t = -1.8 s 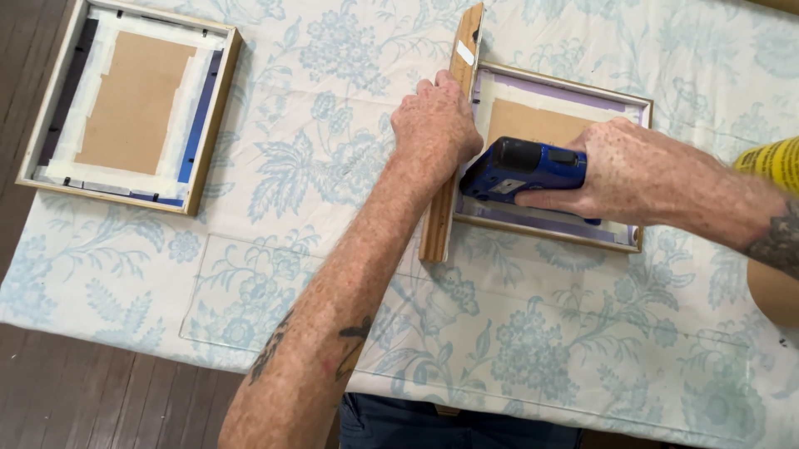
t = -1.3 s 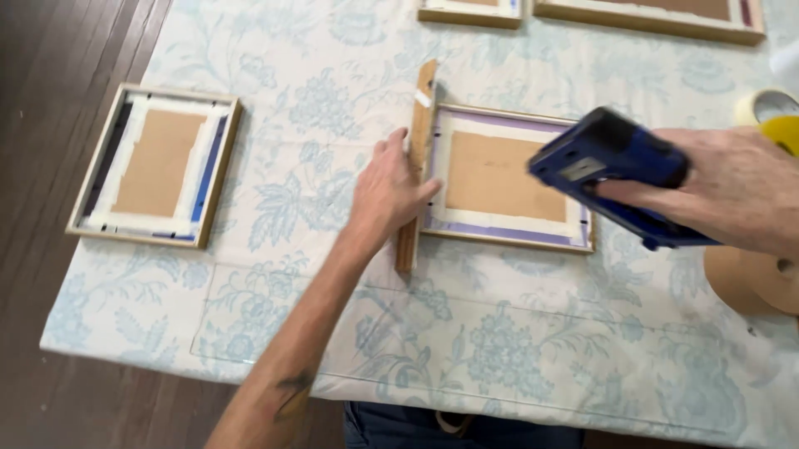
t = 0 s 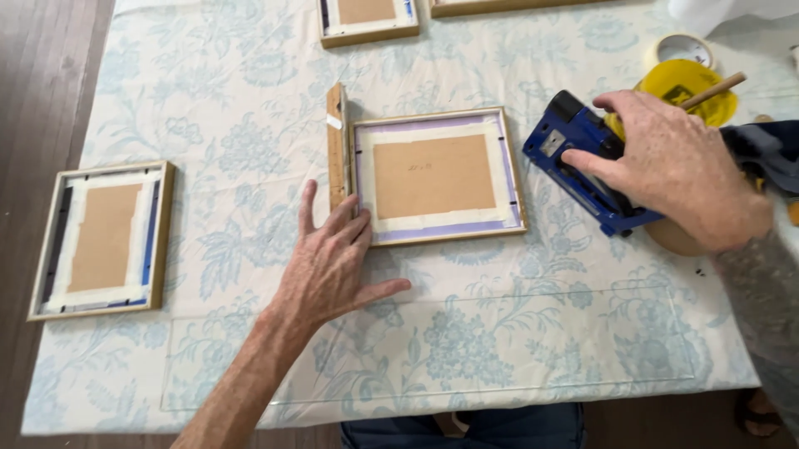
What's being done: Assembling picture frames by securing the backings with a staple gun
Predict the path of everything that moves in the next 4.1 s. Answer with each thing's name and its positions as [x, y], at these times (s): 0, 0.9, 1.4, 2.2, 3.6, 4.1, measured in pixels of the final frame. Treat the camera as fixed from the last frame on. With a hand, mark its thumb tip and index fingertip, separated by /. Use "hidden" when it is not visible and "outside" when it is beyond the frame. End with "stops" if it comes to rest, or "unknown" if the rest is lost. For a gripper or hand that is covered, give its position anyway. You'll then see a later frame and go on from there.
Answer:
blue staple gun: [587, 162] [597, 155] [597, 155] [597, 155] [597, 155] [557, 117]
wooden moulding strip: [340, 168] [339, 168] [333, 167] [341, 184] [351, 170] [358, 185]
left hand: [414, 288]/[364, 224] [417, 274]/[367, 228] [409, 262]/[365, 224] [356, 196]/[321, 154] [361, 175]/[337, 154] [376, 176]/[336, 150]
right hand: [566, 157]/[597, 103] [508, 216]/[489, 195] [373, 162]/[361, 157] [414, 121]/[416, 116] [578, 154]/[596, 103] [555, 133]/[541, 85]

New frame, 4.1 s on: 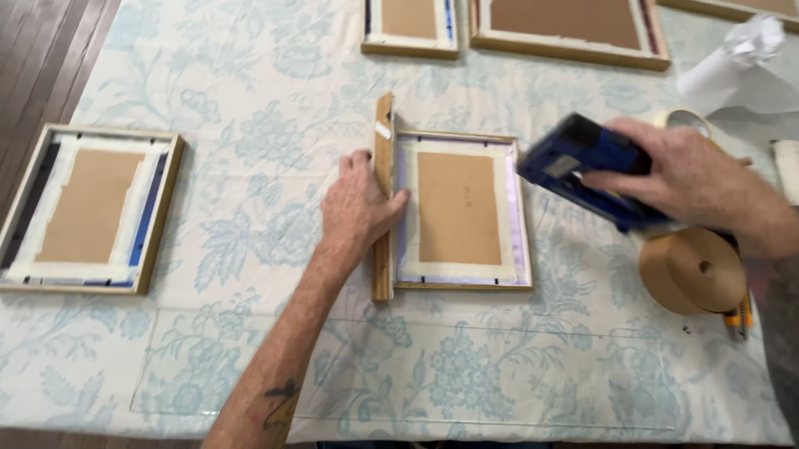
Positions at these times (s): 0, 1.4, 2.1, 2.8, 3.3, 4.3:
blue staple gun: [593, 168] [447, 142] stops
left hand: [406, 192]/[367, 159] [410, 175]/[370, 144] [408, 174]/[370, 145] [402, 173]/[376, 159] stops
right hand: [599, 184]/[589, 137] [445, 158]/[439, 132] [441, 155]/[431, 129] [430, 155]/[451, 147] [438, 166]/[468, 167] [440, 162]/[472, 157]

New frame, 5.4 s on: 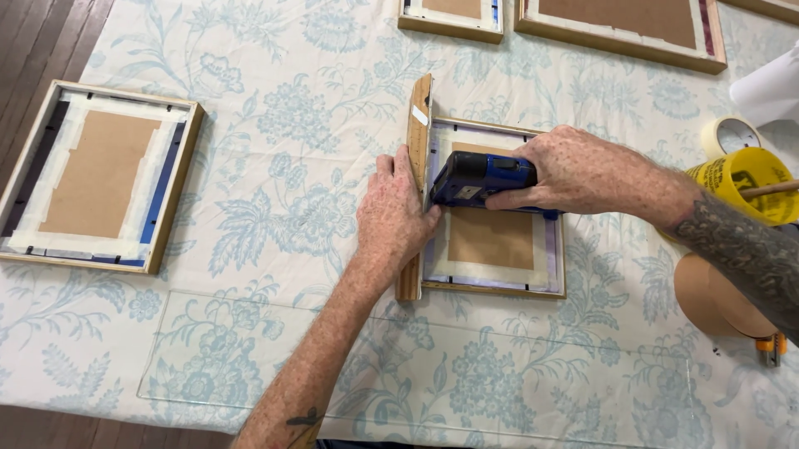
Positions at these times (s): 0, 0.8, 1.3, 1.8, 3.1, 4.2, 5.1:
blue staple gun: [489, 182] [486, 185] [485, 177] [510, 215] [489, 246] stops
left hand: [435, 213]/[402, 151] [434, 214]/[402, 152] [427, 217]/[406, 170] [429, 201]/[407, 168] [427, 210]/[404, 171] [424, 209]/[403, 166] [428, 210]/[406, 172]
right hand: [479, 204]/[516, 199] [461, 201]/[497, 196] [459, 194]/[502, 192] [514, 241]/[535, 232] [481, 261]/[532, 260] [487, 266]/[528, 258] [479, 254]/[520, 259]

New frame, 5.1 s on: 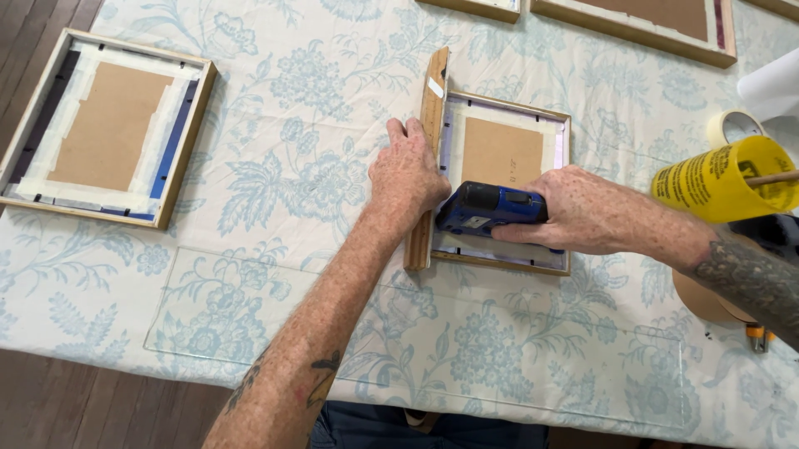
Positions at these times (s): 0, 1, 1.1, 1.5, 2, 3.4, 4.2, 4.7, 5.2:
blue staple gun: [497, 212] [493, 207] [493, 210] [567, 223] [667, 230] [674, 223] stops
wooden moulding strip: [429, 157] [428, 154] [427, 155] [425, 155] [423, 155] [428, 155] [430, 154] [423, 150] [322, 124]
picture frame with lilac backing edges: [502, 175] [502, 175] [502, 175] [502, 175] [502, 175] [502, 175] [502, 175] [505, 180] [449, 145]
left hand: [436, 182]/[416, 143] [441, 183]/[414, 129] [440, 184]/[411, 128] [427, 179]/[408, 137] [430, 212]/[410, 142] [439, 197]/[416, 149] [440, 196]/[416, 146] [433, 165]/[412, 150] [344, 148]/[314, 122]
right hand: [488, 222]/[528, 227] [490, 231]/[536, 232] [490, 235]/[533, 233] [577, 249]/[566, 228] [653, 211]/[673, 245] [461, 174]/[454, 167] [467, 127]/[458, 128] [479, 101]/[484, 83] [514, 90]/[492, 61]

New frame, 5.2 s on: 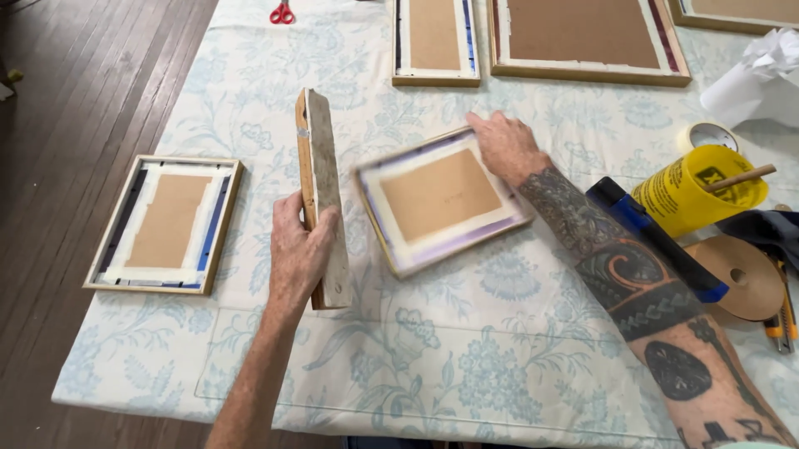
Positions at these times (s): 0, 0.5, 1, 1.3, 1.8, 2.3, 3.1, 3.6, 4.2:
blue staple gun: [652, 237] [652, 237] [652, 237] [652, 237] [652, 237] [550, 163] [460, 159] stops
wooden moulding strip: [321, 197] [340, 193] [391, 198] [405, 208] stops
picture frame with lilac backing edges: [441, 196] [452, 190] [476, 221] [477, 228] stops
left hand: [339, 213]/[316, 195] [355, 204]/[338, 189] [397, 213]/[383, 195] [413, 226]/[396, 204] [421, 191]/[397, 167] [422, 192]/[396, 173] [428, 190]/[394, 173] stops
right hand: [488, 142]/[465, 123] [518, 207]/[520, 202] [540, 263]/[536, 236] [541, 268]/[539, 237] [610, 230]/[635, 167] [566, 180]/[566, 157] [468, 171]/[462, 149] [468, 170]/[465, 150] [469, 170]/[475, 148]

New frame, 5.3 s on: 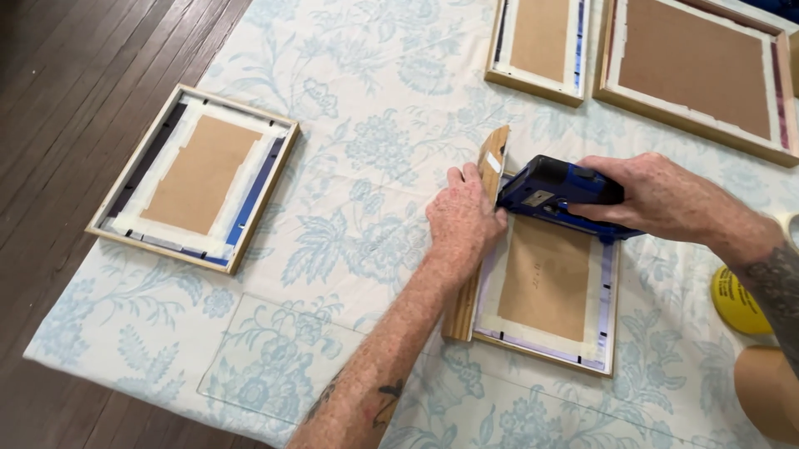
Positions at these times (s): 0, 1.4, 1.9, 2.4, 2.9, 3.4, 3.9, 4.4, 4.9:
blue staple gun: [562, 197] [568, 194] [600, 213] [585, 268] [559, 255] [555, 254] [558, 257] [554, 255] [551, 254]
left hand: [504, 211]/[472, 178] [492, 213]/[476, 189] [493, 217]/[470, 187] [498, 232]/[470, 204] [485, 227]/[467, 194] [492, 225]/[466, 185] [489, 225]/[463, 175] [493, 226]/[463, 179] [493, 231]/[463, 181]
right hand: [579, 214]/[573, 189] [562, 209]/[596, 221] [590, 243]/[618, 244] [572, 283]/[600, 277] [565, 279]/[586, 270] [564, 276]/[586, 266] [560, 277]/[587, 269] [556, 276]/[576, 270] [552, 276]/[582, 277]

